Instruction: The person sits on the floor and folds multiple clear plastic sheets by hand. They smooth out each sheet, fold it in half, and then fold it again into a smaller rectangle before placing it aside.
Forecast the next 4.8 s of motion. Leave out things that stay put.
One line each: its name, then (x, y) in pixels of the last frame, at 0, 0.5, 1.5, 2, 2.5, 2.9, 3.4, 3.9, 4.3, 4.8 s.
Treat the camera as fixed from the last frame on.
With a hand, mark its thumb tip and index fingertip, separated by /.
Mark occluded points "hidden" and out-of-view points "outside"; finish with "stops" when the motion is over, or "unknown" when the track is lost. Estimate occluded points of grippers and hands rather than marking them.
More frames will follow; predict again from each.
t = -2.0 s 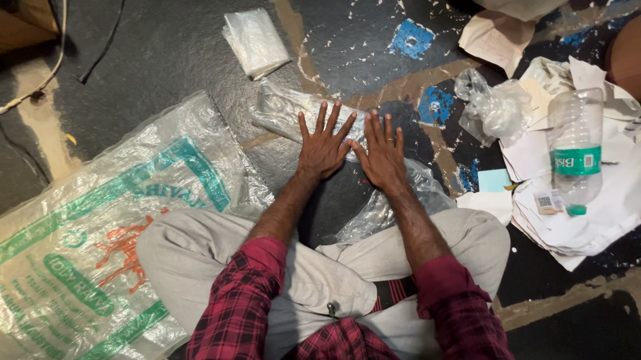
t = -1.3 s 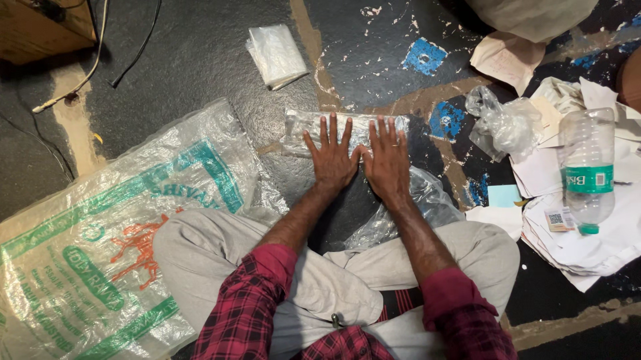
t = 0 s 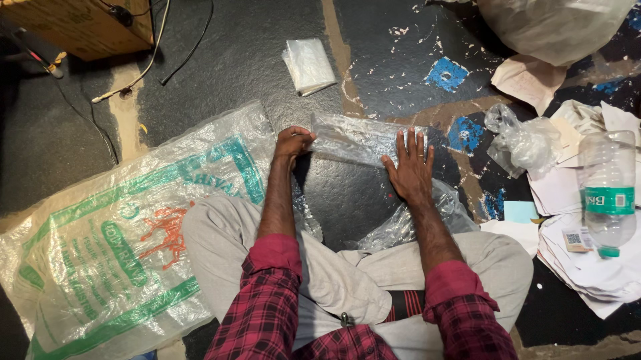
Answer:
left hand: (314, 136)/(309, 135) (310, 138)/(312, 124) (355, 139)/(351, 115) (357, 151)/(348, 125) (353, 144)/(344, 120) (344, 139)/(336, 116) (333, 136)/(322, 114) (358, 143)/(352, 117) (356, 145)/(350, 120) (330, 133)/(319, 112)
right hand: (382, 156)/(401, 131) (382, 156)/(401, 131) (381, 154)/(397, 129) (342, 158)/(352, 133) (339, 149)/(356, 122) (363, 143)/(384, 119) (379, 141)/(408, 118) (372, 140)/(400, 113) (351, 147)/(369, 121) (371, 143)/(397, 120)

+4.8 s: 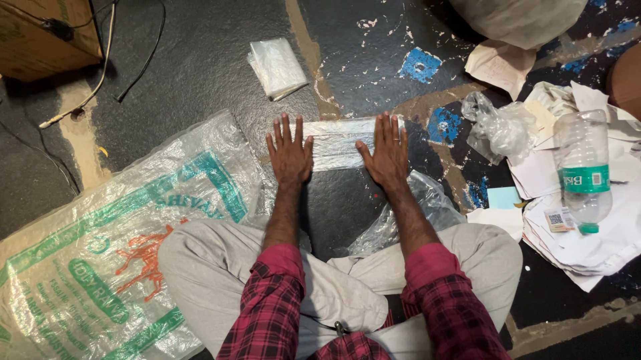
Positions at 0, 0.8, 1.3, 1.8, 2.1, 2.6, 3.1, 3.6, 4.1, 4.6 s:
left hand: (313, 136)/(299, 115) (285, 143)/(281, 142) (288, 145)/(283, 146) (291, 140)/(283, 143) (291, 144)/(282, 143) (289, 136)/(284, 136) (306, 154)/(306, 126) (313, 157)/(304, 113) (318, 154)/(308, 107) (313, 155)/(303, 107)

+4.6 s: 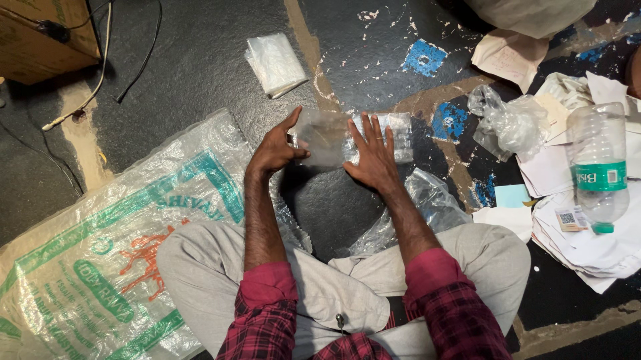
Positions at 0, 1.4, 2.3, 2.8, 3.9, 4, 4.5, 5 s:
clear plastic sheet: (347, 138) (387, 144) (387, 138) (388, 138) (379, 137) stops
left hand: (310, 155)/(300, 106) (383, 144)/(378, 115) (352, 155)/(368, 126) (368, 159)/(367, 126) (369, 146)/(365, 119) (369, 147)/(366, 121) (370, 147)/(364, 121) (368, 148)/(369, 122)
right hand: (344, 167)/(352, 120) (395, 143)/(407, 125) (413, 135)/(422, 123) (411, 135)/(425, 116) (367, 142)/(384, 116) (367, 143)/(380, 117) (368, 143)/(380, 118) (375, 140)/(391, 116)

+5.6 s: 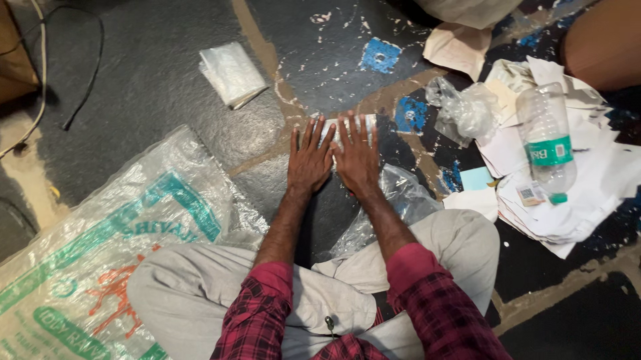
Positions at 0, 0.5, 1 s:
clear plastic sheet: (340, 138) (341, 139) (349, 126)
left hand: (334, 150)/(333, 124) (333, 149)/(335, 124) (344, 140)/(346, 114)
right hand: (334, 143)/(346, 118) (334, 143)/(346, 116) (349, 130)/(366, 106)

